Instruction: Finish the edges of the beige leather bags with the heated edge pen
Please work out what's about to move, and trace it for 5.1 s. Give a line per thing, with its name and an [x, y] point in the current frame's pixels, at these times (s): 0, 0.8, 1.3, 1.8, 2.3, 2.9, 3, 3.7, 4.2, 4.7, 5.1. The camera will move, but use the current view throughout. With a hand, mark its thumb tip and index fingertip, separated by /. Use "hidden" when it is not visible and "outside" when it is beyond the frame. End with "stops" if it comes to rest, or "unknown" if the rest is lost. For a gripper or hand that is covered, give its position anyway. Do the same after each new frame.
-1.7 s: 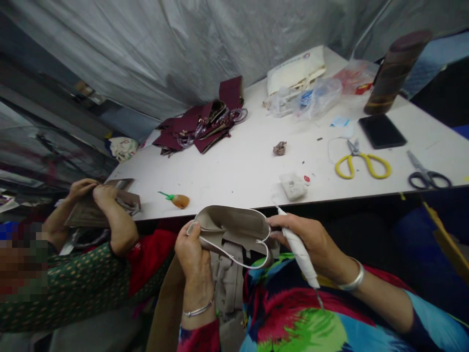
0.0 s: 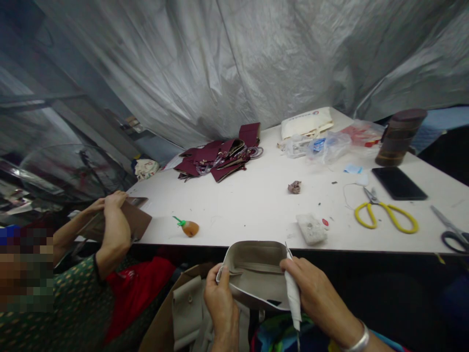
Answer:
beige leather bag: [256, 275] [255, 284] [256, 284] [255, 288] outside [272, 317] [273, 317] [272, 307] [302, 307] [302, 301] [299, 305]
white heated edge pen: [292, 293] [297, 305] [296, 301] [297, 307] [296, 310] [311, 272] [311, 270] [386, 248] [365, 232] [348, 226] [366, 230]
left hand: [205, 263]/[202, 263] [198, 281]/[194, 282] [202, 283]/[198, 283] [201, 286]/[185, 281] [233, 290]/[245, 253] [271, 260]/[271, 255] [272, 258]/[271, 254] [259, 239]/[255, 241] [292, 257]/[289, 259] stops
right hand: [277, 277]/[259, 273] [268, 281]/[258, 279] [269, 281]/[259, 279] [268, 285]/[257, 284] [250, 285]/[246, 282] [274, 253]/[275, 249] [273, 252]/[275, 249] [319, 229]/[316, 232] [311, 223]/[311, 228] [304, 222]/[304, 226] [310, 225]/[310, 231]

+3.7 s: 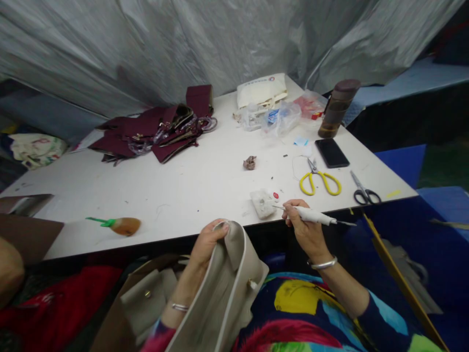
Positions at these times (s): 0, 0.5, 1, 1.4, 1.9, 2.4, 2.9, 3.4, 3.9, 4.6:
beige leather bag: [222, 291] [250, 277] [250, 272] [248, 276] [249, 282] [251, 283] [251, 280] [249, 279] [248, 280] [248, 283]
white heated edge pen: [314, 215] [301, 203] [288, 198] [302, 202] [289, 212] [290, 218] [301, 202] [288, 203] [298, 201] [285, 211]
left hand: [210, 226]/[207, 227] [244, 233]/[241, 236] [245, 232]/[242, 235] [246, 234]/[244, 236] [250, 239]/[249, 240] [250, 239]/[249, 242] [246, 235]/[244, 237] [241, 230]/[237, 232] [242, 232]/[238, 234] [244, 235]/[240, 238]
right hand: [266, 205]/[263, 208] [259, 201]/[260, 204] [253, 200]/[254, 203] [258, 202]/[258, 207] [253, 217]/[256, 225] [252, 220]/[256, 230] [262, 199]/[263, 206] [252, 203]/[253, 205] [258, 202]/[258, 207] [248, 219]/[252, 226]

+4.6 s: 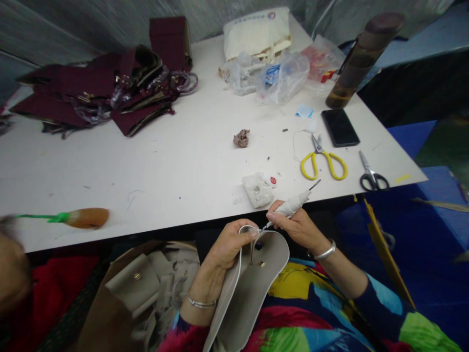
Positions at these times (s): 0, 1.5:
beige leather bag: [245, 288] [253, 318]
white heated edge pen: [291, 205] [293, 265]
left hand: [240, 233]/[234, 232] [237, 243]/[232, 242]
right hand: [245, 214]/[250, 221] [241, 251]/[245, 243]

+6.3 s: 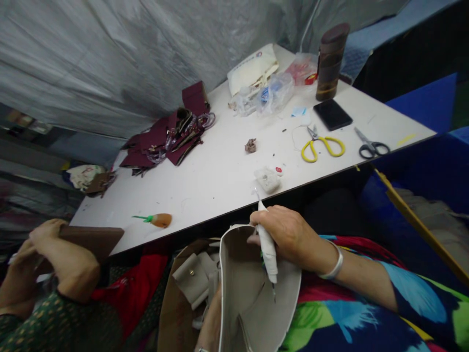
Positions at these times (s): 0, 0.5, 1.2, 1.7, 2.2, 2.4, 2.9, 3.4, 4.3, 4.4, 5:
beige leather bag: [255, 291] [258, 287] [249, 285] [250, 265] [255, 248] [258, 245] [256, 233] [252, 230] [252, 234] stops
white heated edge pen: [267, 246] [277, 251] [277, 253] [275, 227] [274, 219] [298, 195] [298, 166] [287, 170] [284, 170] [283, 174] [274, 173]
right hand: [228, 238]/[231, 229] [233, 234]/[236, 232] [234, 234]/[235, 238] [240, 213]/[242, 211] [244, 204]/[245, 203] [258, 189]/[253, 182] [259, 173]/[262, 172] [255, 176]/[256, 177] [254, 178]/[255, 184] [253, 182]/[254, 188] [247, 185]/[255, 193]

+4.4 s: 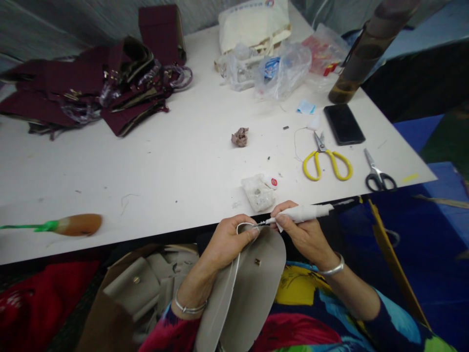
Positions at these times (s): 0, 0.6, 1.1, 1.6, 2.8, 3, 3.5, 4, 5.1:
beige leather bag: [244, 288] [247, 292] [245, 288] [227, 279] [228, 289] [228, 290] [232, 295] [243, 320] outside
white heated edge pen: [302, 213] [287, 205] [324, 213] [298, 209] [291, 206] [286, 205] [283, 257] [273, 255] [315, 308]
left hand: [236, 230]/[235, 231] [243, 239]/[243, 241] [238, 232]/[234, 234] [221, 215]/[215, 215] [222, 224]/[220, 221] [223, 224]/[220, 222] [219, 223]/[213, 222] [220, 235]/[215, 235] [250, 288]/[244, 276]
right hand: [255, 213]/[252, 218] [246, 213]/[254, 226] [269, 206]/[265, 210] [249, 205]/[251, 204] [242, 212]/[242, 217] [239, 211]/[240, 216] [227, 245]/[225, 241] [222, 246]/[225, 235] [254, 292]/[252, 287]

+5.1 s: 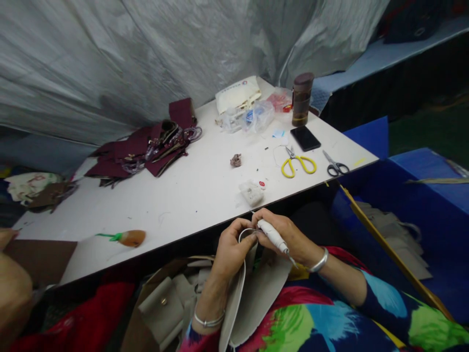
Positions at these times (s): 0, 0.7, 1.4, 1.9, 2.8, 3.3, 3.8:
beige leather bag: [253, 288] [239, 235] [241, 235] [238, 249] [229, 289] [234, 289] [237, 281]
white heated edge pen: [273, 236] [269, 233] [266, 223] [291, 217] [265, 250] [270, 243] [265, 240]
left hand: [234, 234]/[231, 229] [204, 270]/[203, 254] [226, 264]/[228, 267] unknown
right hand: [237, 235]/[233, 229] [240, 232]/[235, 232] [242, 225]/[236, 223] [248, 210]/[254, 208] [227, 248]/[221, 238] [229, 236]/[227, 229] [229, 233]/[230, 226]

